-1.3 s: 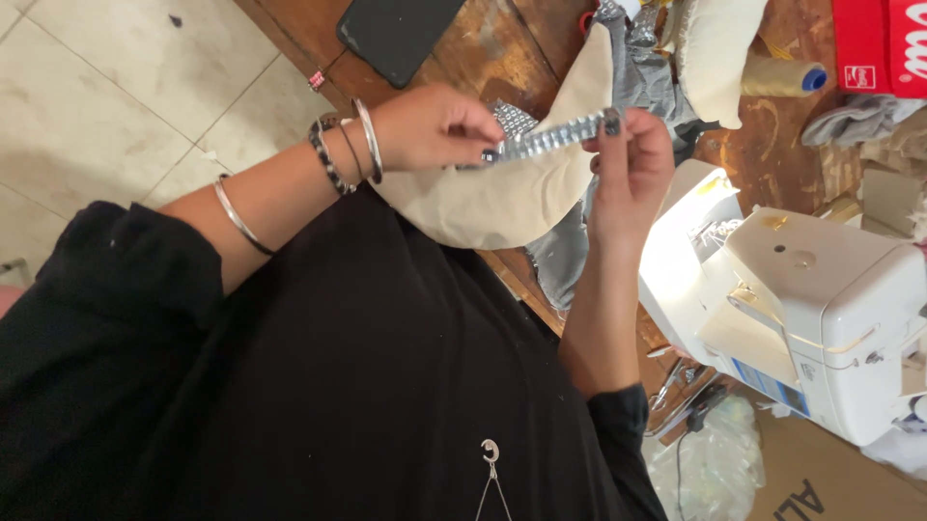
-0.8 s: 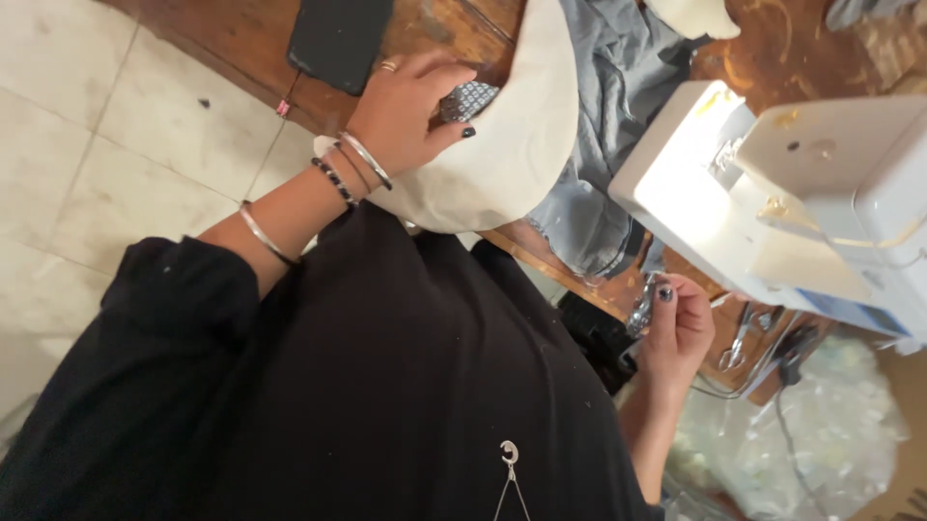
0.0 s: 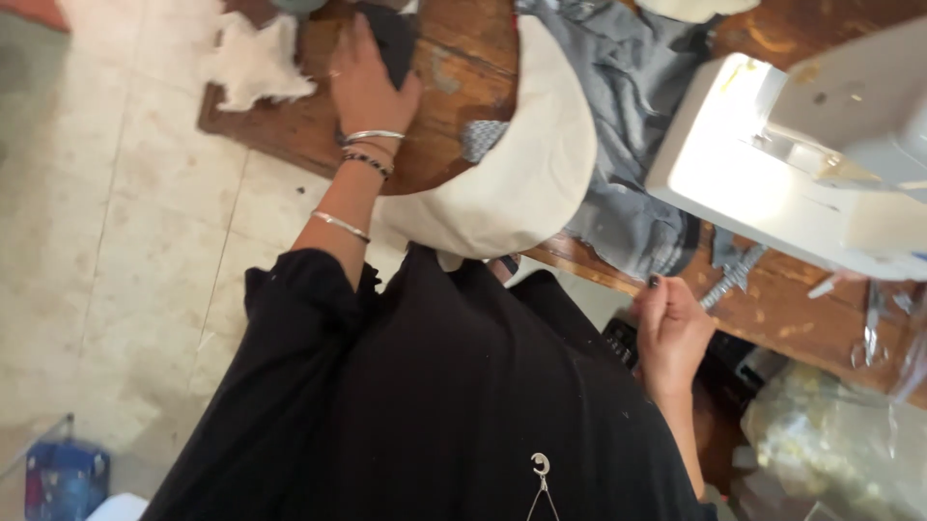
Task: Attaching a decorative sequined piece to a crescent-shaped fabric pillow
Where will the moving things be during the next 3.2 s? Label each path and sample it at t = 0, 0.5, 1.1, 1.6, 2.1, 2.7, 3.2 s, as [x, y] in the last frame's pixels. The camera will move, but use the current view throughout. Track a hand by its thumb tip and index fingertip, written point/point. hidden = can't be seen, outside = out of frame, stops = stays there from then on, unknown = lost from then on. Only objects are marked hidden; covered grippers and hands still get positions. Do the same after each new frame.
sequined fabric strip: [654, 302] [631, 306] [519, 259] [482, 215] [509, 211] [552, 253] [665, 335]
black smartphone: [388, 41] [387, 74] [377, 114] stops
left hand: [412, 73]/[358, 15] [407, 104]/[359, 39] [516, 260]/[523, 229] [474, 189]/[481, 169] [497, 193]/[508, 186] [534, 222]/[543, 231] [668, 318]/[682, 321]
right hand: [660, 280]/[640, 307] [642, 301]/[640, 295] [519, 244]/[521, 258] [497, 200]/[479, 247] [530, 206]/[515, 246] [575, 237]/[549, 284] [681, 327]/[643, 350]

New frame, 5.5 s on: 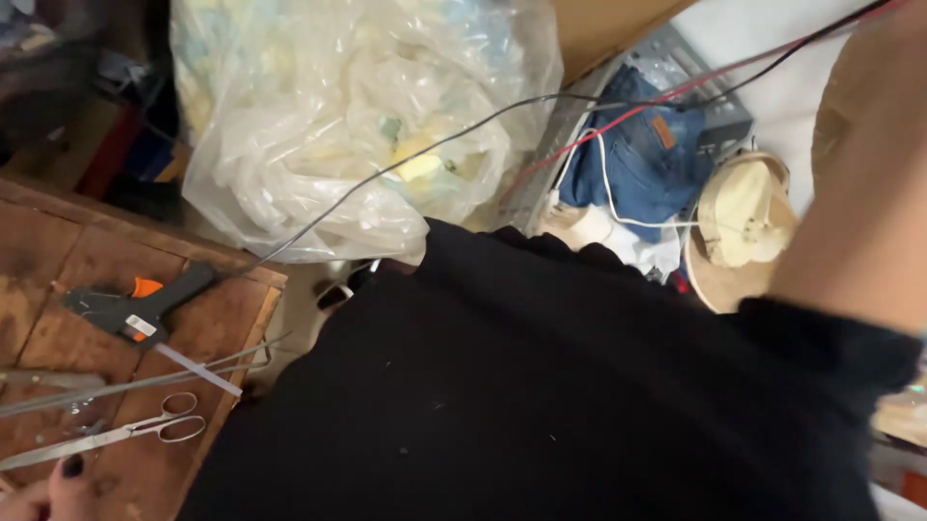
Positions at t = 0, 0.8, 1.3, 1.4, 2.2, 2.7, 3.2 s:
black glue gun power cord: [435, 145] [359, 202] [355, 208] [355, 208] [355, 208] [355, 208] hidden
left hand: [58, 451]/[72, 455] outside/[174, 514] outside outside outside outside outside
right hand: outside/[839, 13] [453, 233]/[434, 238] outside outside outside outside outside

